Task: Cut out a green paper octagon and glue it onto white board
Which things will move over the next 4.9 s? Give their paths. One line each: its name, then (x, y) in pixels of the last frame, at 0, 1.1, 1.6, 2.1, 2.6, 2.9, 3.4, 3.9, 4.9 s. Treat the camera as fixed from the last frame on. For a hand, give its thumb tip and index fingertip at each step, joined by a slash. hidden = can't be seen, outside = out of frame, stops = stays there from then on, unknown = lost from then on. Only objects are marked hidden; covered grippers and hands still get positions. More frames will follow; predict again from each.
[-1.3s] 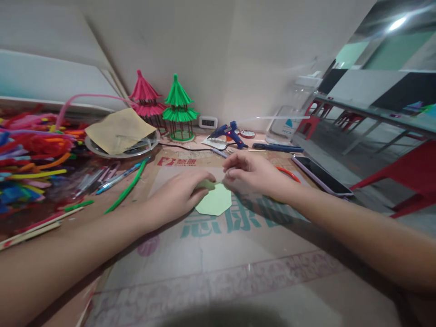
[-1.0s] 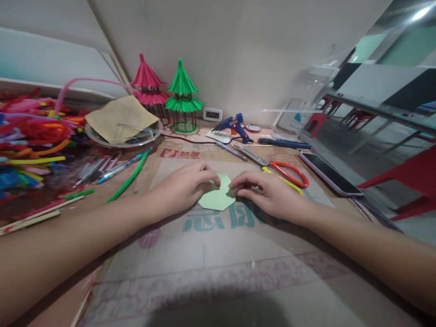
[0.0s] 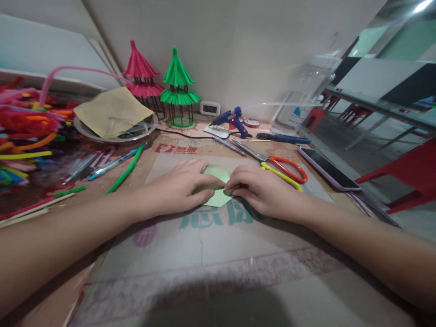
light green paper octagon: (216, 187) (218, 187) (219, 188) (220, 188) (220, 190) (220, 191) (219, 189) (220, 191) (218, 202)
small gray eraser: (227, 192) (232, 191) (231, 181) (233, 180) (229, 177) (231, 175) (234, 180) (231, 175) (225, 183)
left hand: (214, 192)/(225, 188) (214, 191)/(222, 185) (213, 191)/(218, 187) (216, 192)/(221, 184) (217, 195)/(223, 185) (217, 196)/(223, 185) (214, 185)/(214, 168) (216, 186)/(220, 181) (214, 194)/(221, 192)
right hand: (236, 189)/(229, 194) (240, 185)/(234, 187) (238, 179)/(232, 182) (238, 175)/(233, 174) (236, 173)/(228, 175) (237, 173)/(230, 176) (239, 175)/(234, 175) (237, 170)/(231, 166) (231, 180)/(225, 184)

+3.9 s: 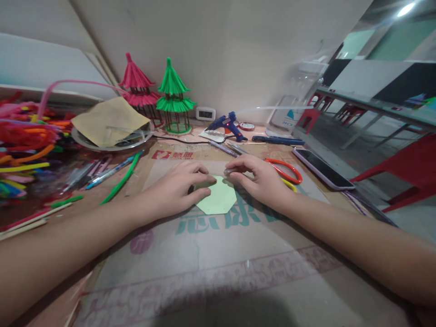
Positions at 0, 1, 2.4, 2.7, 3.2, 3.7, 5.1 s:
light green paper octagon: (216, 195) (214, 207) (213, 207) (213, 207) (209, 199) (209, 196) (207, 193)
small gray eraser: (227, 179) (221, 187) (233, 196) (233, 196) (234, 190) (235, 180) hidden
left hand: (211, 190)/(216, 185) (210, 198)/(217, 197) (208, 192)/(215, 196) (208, 191)/(214, 196) (203, 183)/(208, 187) (203, 182)/(207, 185) (206, 173)/(207, 169)
right hand: (232, 174)/(226, 170) (227, 184)/(221, 188) (238, 198)/(236, 199) (240, 201)/(237, 201) (232, 212)/(214, 186) (239, 198)/(235, 216) (237, 180)/(228, 180)

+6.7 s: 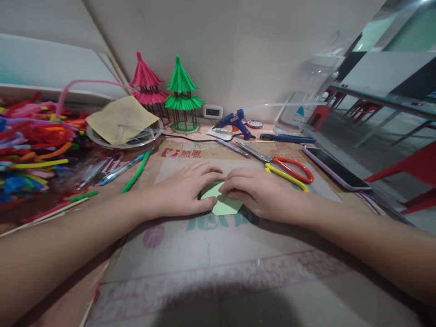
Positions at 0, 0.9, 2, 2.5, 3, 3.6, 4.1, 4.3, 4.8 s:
light green paper octagon: (221, 199) (222, 196) (227, 197) (226, 197) (226, 198) (227, 197) (228, 196) (221, 198) (219, 189)
small gray eraser: hidden (233, 195) hidden hidden hidden hidden (233, 165) (226, 166) (226, 157)
left hand: (215, 200)/(225, 184) (215, 201)/(225, 183) (219, 207)/(225, 188) (218, 206)/(224, 188) (219, 205)/(223, 189) (218, 204)/(224, 187) (219, 205)/(233, 179) (213, 201)/(229, 177) (210, 181)/(221, 164)
right hand: (229, 192)/(221, 199) (241, 190)/(237, 200) (247, 190)/(241, 201) (239, 183)/(232, 194) (234, 185)/(225, 193) (240, 181)/(231, 189) (233, 162)/(230, 159) (229, 162)/(225, 159) (229, 155)/(224, 149)

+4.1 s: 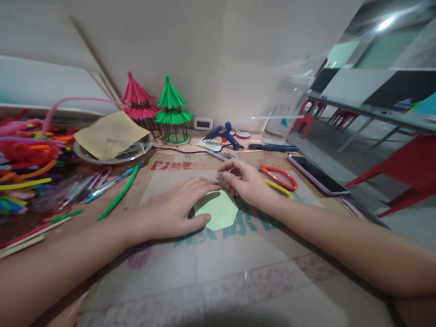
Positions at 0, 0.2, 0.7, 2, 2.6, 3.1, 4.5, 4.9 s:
light green paper octagon: (217, 210) (211, 213) (208, 203) (206, 209) stops
small gray eraser: (222, 178) (215, 180) (216, 170) hidden hidden hidden (209, 232) (208, 223)
left hand: (208, 220)/(221, 193) (202, 216)/(217, 191) (200, 196)/(210, 178) (202, 197)/(190, 202) (199, 198)/(190, 203) (200, 198)/(190, 203) (204, 195)/(191, 202) (206, 199)/(192, 203)
right hand: (221, 176)/(219, 173) (218, 176)/(214, 173) (217, 169)/(213, 163) (210, 209)/(207, 210) (208, 213)/(205, 212) (208, 209)/(206, 208) (210, 231)/(209, 233) (210, 220)/(207, 221)

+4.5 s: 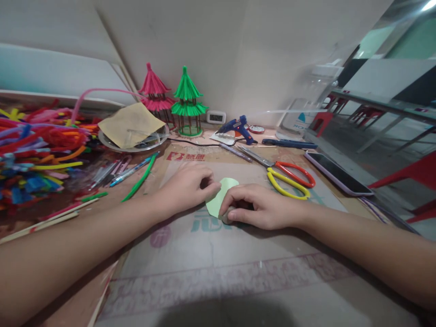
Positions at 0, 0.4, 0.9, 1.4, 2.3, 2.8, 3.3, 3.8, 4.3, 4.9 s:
light green paper octagon: (220, 197) (219, 196) (220, 196) (220, 197) (225, 200) (221, 198) (221, 187) (220, 184) (220, 182) (224, 195)
small gray eraser: (225, 218) (225, 210) (228, 207) (227, 213) hidden hidden hidden hidden hidden (240, 172)
left hand: (219, 184)/(206, 190) (221, 188)/(207, 191) (221, 188)/(209, 191) (221, 189)/(209, 191) (217, 190)/(209, 191) (212, 186)/(207, 190) (211, 166)/(204, 179) (213, 165)/(201, 182) (215, 169)/(200, 187) (220, 186)/(220, 172)
right hand: (226, 217)/(225, 219) (227, 207)/(223, 208) (228, 206)/(227, 207) (228, 211)/(228, 212) (236, 177)/(233, 180) (236, 175)/(227, 171) (246, 165)/(240, 184) (232, 175)/(239, 190) (245, 159)/(239, 171) (243, 171)/(240, 167)

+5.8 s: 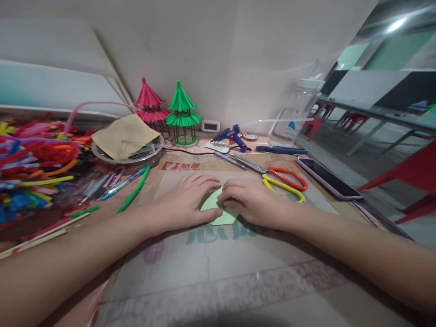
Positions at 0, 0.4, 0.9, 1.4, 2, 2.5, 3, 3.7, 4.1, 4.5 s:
small gray eraser: (221, 203) (223, 201) (226, 202) hidden hidden hidden hidden (230, 191) (231, 194) (234, 194)
left hand: (220, 212)/(221, 191) (219, 212)/(222, 191) (216, 213)/(220, 200) (217, 214)/(219, 203) (217, 210)/(220, 200) (219, 208)/(222, 201) (219, 208)/(221, 201) (218, 209)/(224, 196) stops
right hand: (224, 196)/(221, 202) (227, 195)/(223, 202) (228, 197)/(224, 198) (230, 209)/(224, 216) (236, 181)/(229, 179) (226, 183)/(220, 184) (226, 183)/(221, 187) (235, 190)/(229, 191) (236, 193)/(229, 197) (240, 188)/(233, 192)

